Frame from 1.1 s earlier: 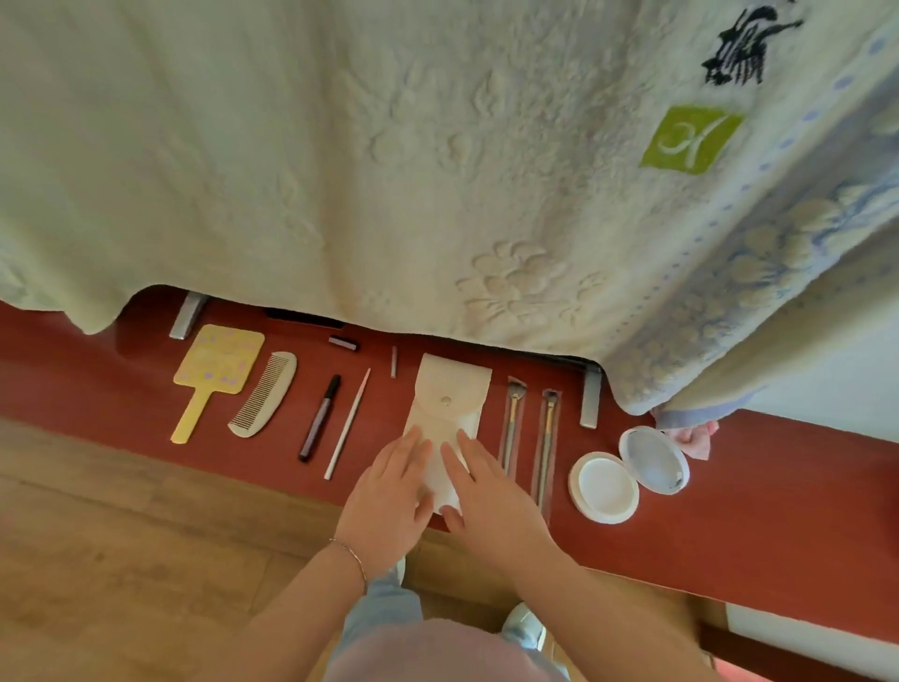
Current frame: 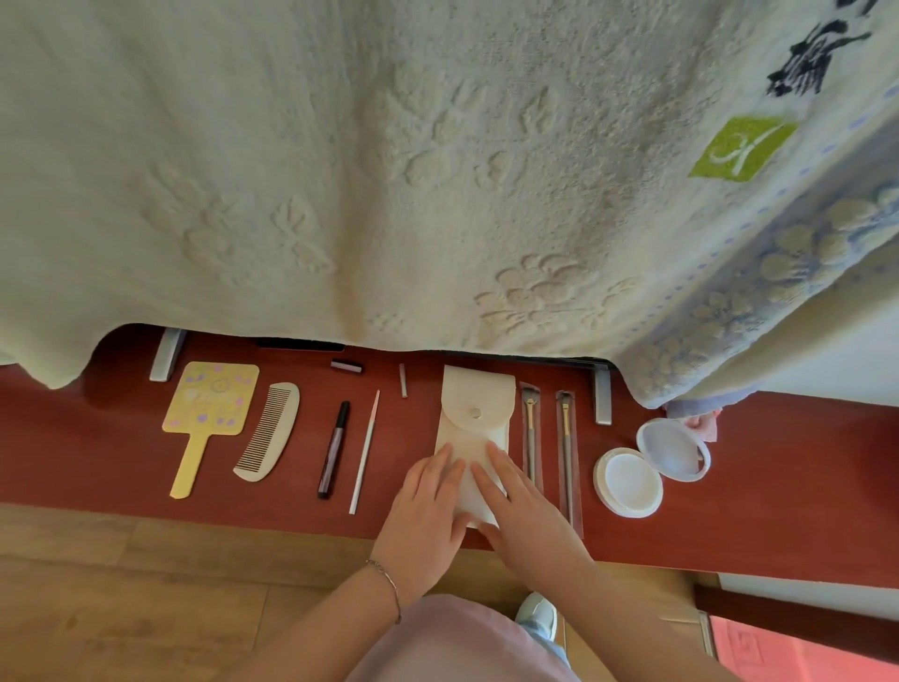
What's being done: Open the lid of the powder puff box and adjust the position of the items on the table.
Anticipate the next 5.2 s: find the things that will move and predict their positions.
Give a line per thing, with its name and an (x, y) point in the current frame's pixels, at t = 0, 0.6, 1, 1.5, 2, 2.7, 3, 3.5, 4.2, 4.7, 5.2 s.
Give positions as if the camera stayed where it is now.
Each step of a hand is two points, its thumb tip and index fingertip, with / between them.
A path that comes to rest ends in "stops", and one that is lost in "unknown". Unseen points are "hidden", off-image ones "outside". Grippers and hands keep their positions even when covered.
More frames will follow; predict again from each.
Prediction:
thin white makeup pencil: (364, 453) (364, 453) (367, 445) (375, 454) (376, 459) (362, 433) (367, 428) (362, 426) (314, 444) stops
small slim pale cap: (403, 380) (403, 380) (403, 380) hidden hidden (414, 423) (410, 441) (410, 439) hidden hidden hidden
dark makeup pen: (334, 450) (334, 450) (334, 450) (334, 450) (334, 450) (334, 450) (334, 450) (334, 450) (319, 440) (308, 420) (305, 423)
left hand: (472, 521)/(464, 464) (428, 506)/(432, 460) (355, 519)/(374, 464) (381, 484)/(393, 438) (392, 487)/(402, 444) (387, 465)/(394, 421) (392, 458)/(401, 430) (394, 471)/(395, 449) (337, 469)/(338, 455) (331, 444)/(323, 433) (335, 448)/(329, 438)
right hand: (478, 581)/(471, 484) (467, 501)/(461, 438) (421, 419)/(407, 397) (415, 380)/(398, 364) (429, 415)/(416, 401) (426, 430)/(416, 424) (421, 443)/(408, 442) (427, 441)/(403, 437) (351, 370)/(336, 359) (373, 452)/(363, 435) (354, 462)/(354, 439)

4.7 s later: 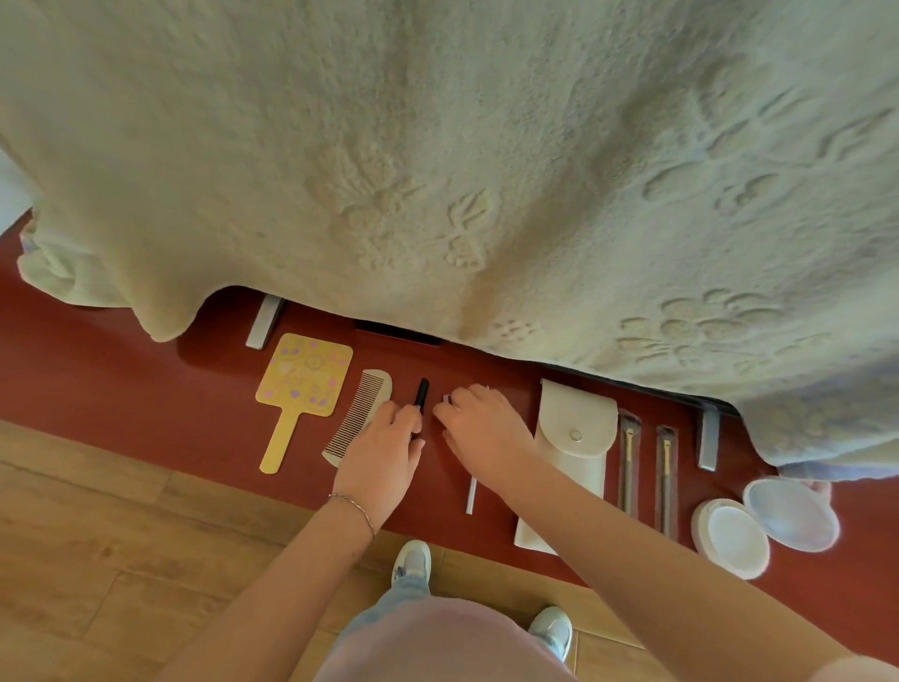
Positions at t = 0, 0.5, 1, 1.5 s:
left hand: (419, 442)/(414, 430) (423, 447)/(419, 436) (410, 442)/(400, 427) (293, 458)/(305, 414)
right hand: (459, 456)/(452, 438) (440, 465)/(443, 441) (443, 424)/(446, 410) (349, 446)/(331, 415)

